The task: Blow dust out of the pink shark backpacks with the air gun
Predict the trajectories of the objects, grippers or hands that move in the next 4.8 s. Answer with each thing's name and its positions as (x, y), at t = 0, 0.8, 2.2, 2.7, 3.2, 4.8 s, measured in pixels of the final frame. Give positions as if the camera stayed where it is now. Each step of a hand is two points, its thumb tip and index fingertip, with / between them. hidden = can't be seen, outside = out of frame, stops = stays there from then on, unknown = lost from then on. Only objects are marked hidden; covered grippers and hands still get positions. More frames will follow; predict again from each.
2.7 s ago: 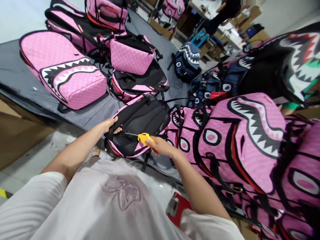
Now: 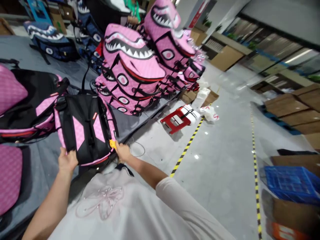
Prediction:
yellow air gun: (113, 144) (131, 160) (116, 158) (125, 159) (132, 163) (96, 143)
pink shark backpack: (85, 129) (88, 123) (95, 114) (98, 130) (96, 129) (93, 119)
left hand: (63, 145)/(76, 137) (63, 141)/(87, 137) (104, 132)/(104, 128) (104, 164)/(105, 152) (86, 117)/(83, 117) (76, 107)/(74, 113)
right hand: (116, 148)/(117, 141) (130, 164)/(131, 158) (117, 162)/(118, 152) (124, 164)/(124, 160) (132, 164)/(129, 168) (97, 145)/(100, 143)

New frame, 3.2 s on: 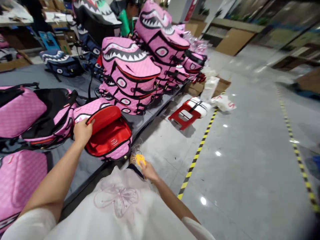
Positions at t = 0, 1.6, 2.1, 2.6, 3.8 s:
yellow air gun: (141, 160) (105, 145) hidden hidden (115, 139)
pink shark backpack: (102, 130) (98, 122) (93, 126) (91, 127) (95, 128)
left hand: (92, 120)/(90, 121) (83, 113)/(82, 118) (80, 122)/(80, 128) (78, 123)/(77, 129) (86, 120)/(85, 125)
right hand: (140, 160)/(138, 165) (105, 146)/(108, 144) unknown

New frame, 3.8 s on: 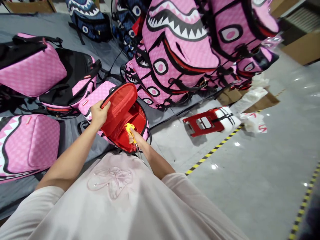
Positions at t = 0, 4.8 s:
yellow air gun: (130, 129) outside
left hand: (109, 103)/(106, 108) outside
right hand: (131, 127)/(131, 134) outside

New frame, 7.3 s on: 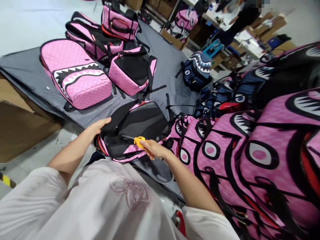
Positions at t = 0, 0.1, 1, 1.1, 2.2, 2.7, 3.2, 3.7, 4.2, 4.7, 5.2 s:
yellow air gun: (141, 142) (151, 130) (177, 145) (178, 150) (161, 175) (128, 168) (128, 161) (133, 164) (131, 173) (126, 176) (110, 176)
pink shark backpack: (133, 131) (132, 130) (135, 128) (134, 129) (140, 131) (139, 127) stops
left hand: (116, 119)/(118, 120) (116, 120)/(118, 122) (131, 158)/(138, 145) (128, 159)/(136, 149) (130, 131)/(129, 125) (115, 117)/(113, 120) (117, 118)/(119, 122) (123, 119)/(129, 125) (121, 118)/(128, 127) (115, 116)/(116, 124) (119, 136)/(122, 132)
right hand: (143, 136)/(145, 144) (146, 133)/(147, 141) (170, 146)/(171, 154) (174, 149)/(175, 156) (158, 177)/(158, 180) (125, 171)/(131, 174) (125, 164)/(129, 165) (130, 165)/(134, 167) (127, 174)/(130, 176) (121, 180)/(123, 182) (106, 176)/(108, 179)

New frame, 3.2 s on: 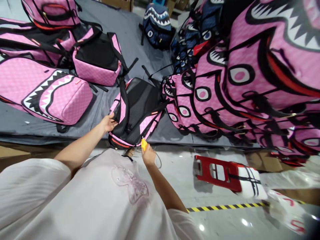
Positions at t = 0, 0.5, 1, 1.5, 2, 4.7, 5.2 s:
yellow air gun: (144, 144) (149, 144) (152, 151) (150, 155) (138, 163) hidden (159, 144)
pink shark backpack: (137, 112) (139, 112) (138, 111) (137, 110) (139, 109) (143, 103) (132, 106)
left hand: (114, 115)/(118, 118) (120, 112)/(128, 115) (117, 113)/(128, 117) (112, 114)/(117, 120) (126, 129)/(126, 123) (147, 97)/(140, 103) (137, 92)/(131, 100)
right hand: (143, 149)/(147, 147) (147, 146)/(151, 146) (150, 154)/(153, 154) (148, 161)/(150, 162) (135, 165)/(137, 166) unknown

